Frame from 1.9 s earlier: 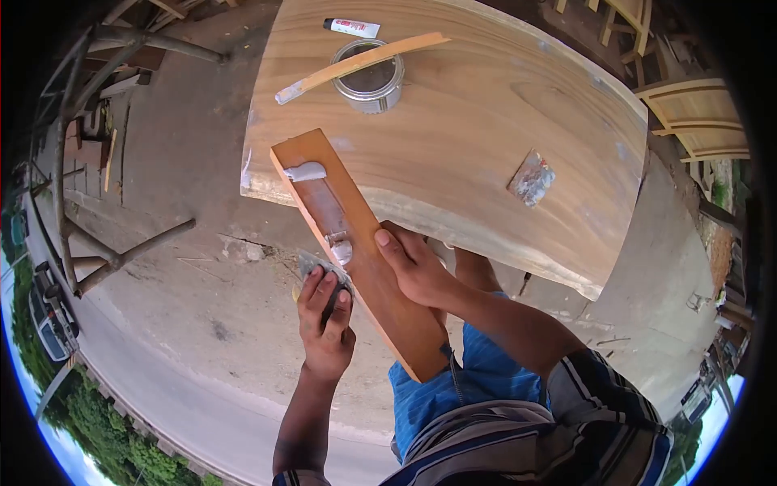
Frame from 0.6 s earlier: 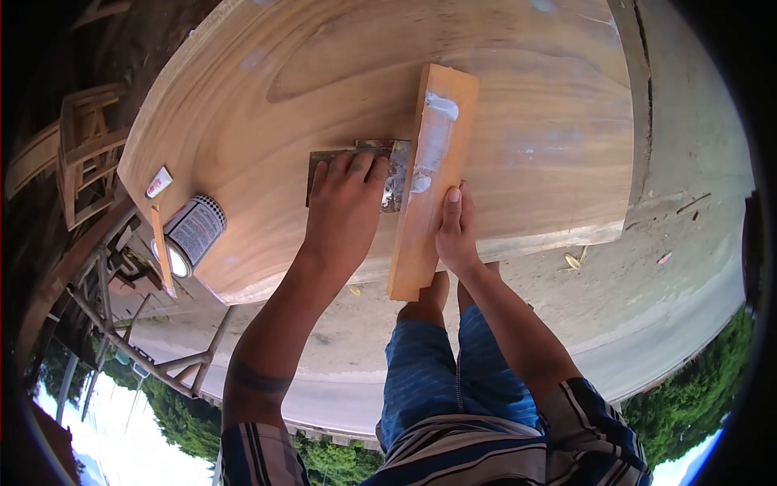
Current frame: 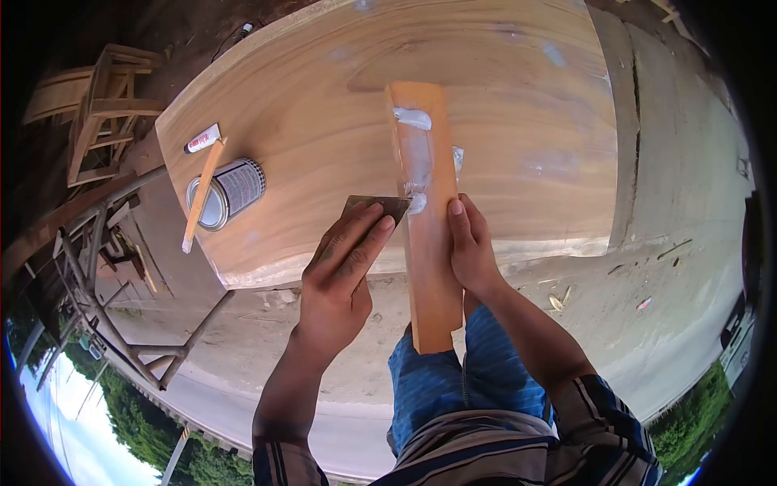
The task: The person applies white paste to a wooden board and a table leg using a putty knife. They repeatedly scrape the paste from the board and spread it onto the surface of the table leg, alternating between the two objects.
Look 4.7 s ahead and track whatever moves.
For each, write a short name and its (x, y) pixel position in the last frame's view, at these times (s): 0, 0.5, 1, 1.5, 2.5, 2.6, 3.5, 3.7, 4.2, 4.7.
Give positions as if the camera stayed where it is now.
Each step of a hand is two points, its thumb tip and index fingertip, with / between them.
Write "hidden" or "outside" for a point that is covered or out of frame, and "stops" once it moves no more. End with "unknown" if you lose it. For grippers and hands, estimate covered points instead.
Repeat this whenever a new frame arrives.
wooden board with paste: (427, 216) (294, 293) (298, 312) (294, 313) (294, 308) (291, 311) (293, 303) (295, 302) (307, 309) (290, 310)
metal putty knife blade: (374, 213) (237, 323) (269, 359) (265, 337) (258, 350) (250, 343) (252, 342) (263, 343) (277, 328) (269, 339)
left hand: (355, 262)/(391, 219) (245, 355)/(251, 320) (266, 378)/(274, 346) (267, 363)/(262, 338) (268, 378)/(277, 350) (265, 374)/(274, 344) (261, 372)/(271, 341) (257, 374)/(267, 340) (280, 344)/(279, 326) (257, 352)/(269, 324)
right hand: (457, 199)/(432, 206) (310, 294)/(320, 286) (305, 307)/(315, 301) (306, 311)/(316, 302) (307, 305)/(315, 298) (304, 307)/(312, 300) (304, 299)/(314, 293) (303, 293)/(311, 293) (313, 287)/(314, 293) (300, 309)/(307, 301)

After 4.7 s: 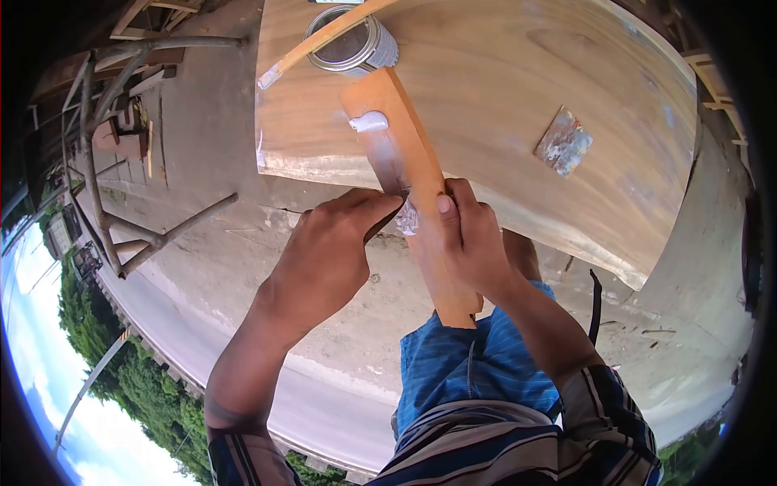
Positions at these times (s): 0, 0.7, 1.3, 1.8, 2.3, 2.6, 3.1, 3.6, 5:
wooden board with paste: (416, 197) (440, 203) (418, 203) (436, 209) (441, 214) (421, 191) (438, 198) (449, 207) (448, 188)
metal putty knife blade: (382, 220) (383, 245) (343, 222) (389, 265) (368, 239) (385, 205) (410, 261) (364, 223) (413, 185)
left hand: (346, 236)/(396, 197) (372, 264)/(407, 213) (336, 242)/(364, 198) (376, 284)/(411, 247) (352, 268)/(384, 244) (342, 241)/(395, 197) (378, 277)/(427, 253) (350, 252)/(385, 223) (357, 237)/(415, 189)
right hand: (440, 197)/(443, 194) (469, 188)/(454, 197) (447, 183)/(424, 197) (460, 182)/(443, 201) (473, 180)/(448, 195) (448, 192)/(448, 193) (461, 185)/(454, 196) (483, 182)/(452, 199) (475, 188)/(471, 189)

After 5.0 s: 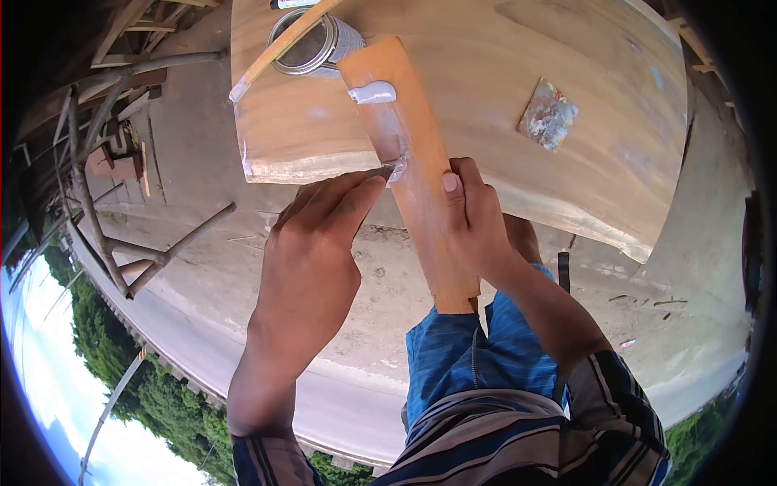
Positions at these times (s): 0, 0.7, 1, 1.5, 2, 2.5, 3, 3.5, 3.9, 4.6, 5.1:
wooden board with paste: (419, 176) (424, 175) (425, 171) (430, 180) (422, 206) (403, 196) (412, 207) (414, 208) (414, 191) (387, 200) (409, 202)
metal putty knife blade: (374, 177) (381, 184) (369, 175) (350, 199) (347, 207) (317, 236) (381, 284) (347, 239) (333, 246) (339, 217) (370, 245)
left hand: (324, 237)/(376, 182) (343, 224)/(390, 178) (346, 221)/(396, 178) (329, 236)/(359, 170) (356, 241)/(369, 208) (317, 262)/(320, 212) (360, 306)/(395, 262) (344, 263)/(357, 230) (332, 264)/(334, 227) (310, 236)/(345, 191) (343, 269)/(385, 225)
right hand: (446, 172)/(445, 174) (453, 171)/(453, 171) (456, 171)/(453, 171) (462, 159)/(443, 174) (449, 178)/(431, 197) (433, 183)/(426, 193) (434, 187)/(428, 199) (443, 185)/(425, 199) (447, 175)/(432, 194) (409, 199)/(414, 198) (432, 190)/(433, 195)

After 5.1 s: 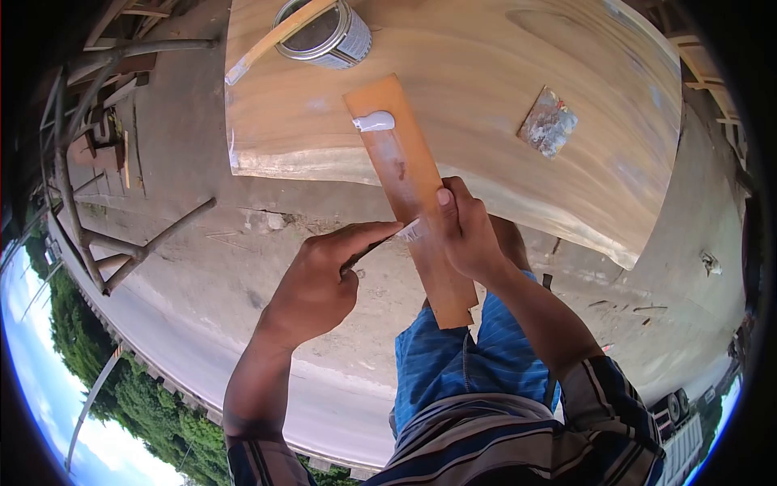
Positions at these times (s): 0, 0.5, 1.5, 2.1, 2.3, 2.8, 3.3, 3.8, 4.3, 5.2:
wooden board with paste: (414, 202) (419, 197) (402, 174) (385, 197) (404, 191) (429, 154) (401, 141) (374, 154) (378, 141) (257, 146)
metal putty knife blade: (376, 245) (342, 227) (343, 250) (360, 269) (347, 284) (418, 324) (439, 293) (459, 280) (374, 244) (304, 204)
left hand: (346, 271)/(395, 224) (341, 259)/(362, 222) (337, 275)/(347, 234) (342, 281)/(366, 245) (338, 318)/(344, 255) (396, 326)/(417, 297) (435, 307)/(438, 278) (459, 292)/(460, 268) (378, 254)/(367, 233) (312, 208)/(292, 194)
right hand: (440, 190)/(438, 195) (453, 174)/(430, 191) (431, 164)/(426, 173) (405, 188)/(414, 187) (421, 175)/(423, 181) (430, 136)/(431, 148) (372, 127)/(377, 139) (356, 145)/(374, 156) (360, 134)/(376, 138) (251, 148)/(265, 141)

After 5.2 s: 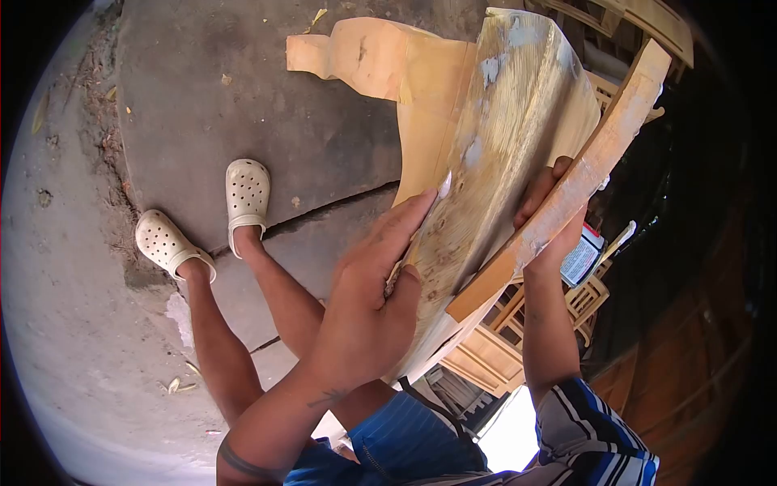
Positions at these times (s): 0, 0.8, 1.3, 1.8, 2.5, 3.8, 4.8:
metal putty knife blade: (413, 241) (417, 185) (443, 202) (436, 247) (454, 242) (404, 245) (436, 195)
left hand: (406, 270)/(434, 193) (397, 226)/(445, 148) (404, 236)/(468, 168) (403, 266)/(473, 201) (436, 289)/(469, 202) (368, 273)/(448, 205) (384, 211)/(480, 177)

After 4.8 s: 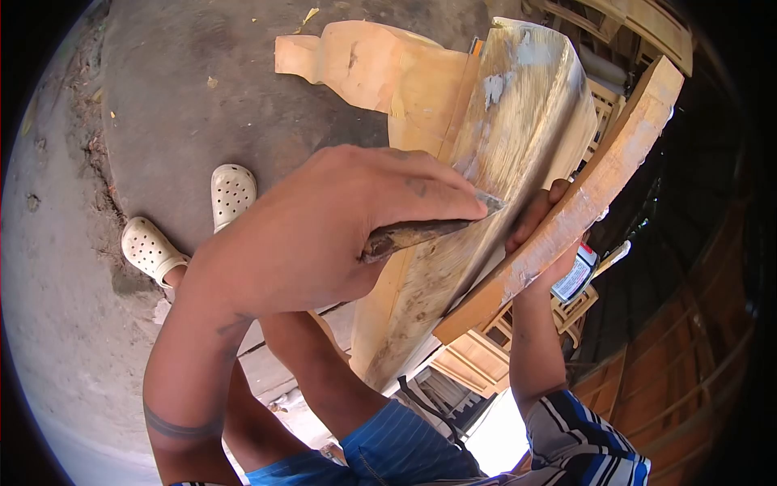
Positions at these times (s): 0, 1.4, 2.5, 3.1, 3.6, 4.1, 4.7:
wooden board with paste: (580, 207) (456, 271) (361, 384) (347, 296) (515, 232) (565, 201) (564, 203)
metal putty knife blade: (427, 228) outside (183, 473) outside (283, 415) (407, 276) (392, 264)
left hand: (372, 243)/(477, 211) outside outside/(132, 459) outside (266, 466)/(309, 380) (377, 319)/(436, 230) (364, 314)/(432, 230)
right hand: (583, 212)/(550, 191) (521, 253)/(456, 266) (516, 360)/(367, 298) (448, 340)/(412, 286) (584, 234)/(522, 207) (589, 203)/(552, 175) (588, 204)/(552, 173)

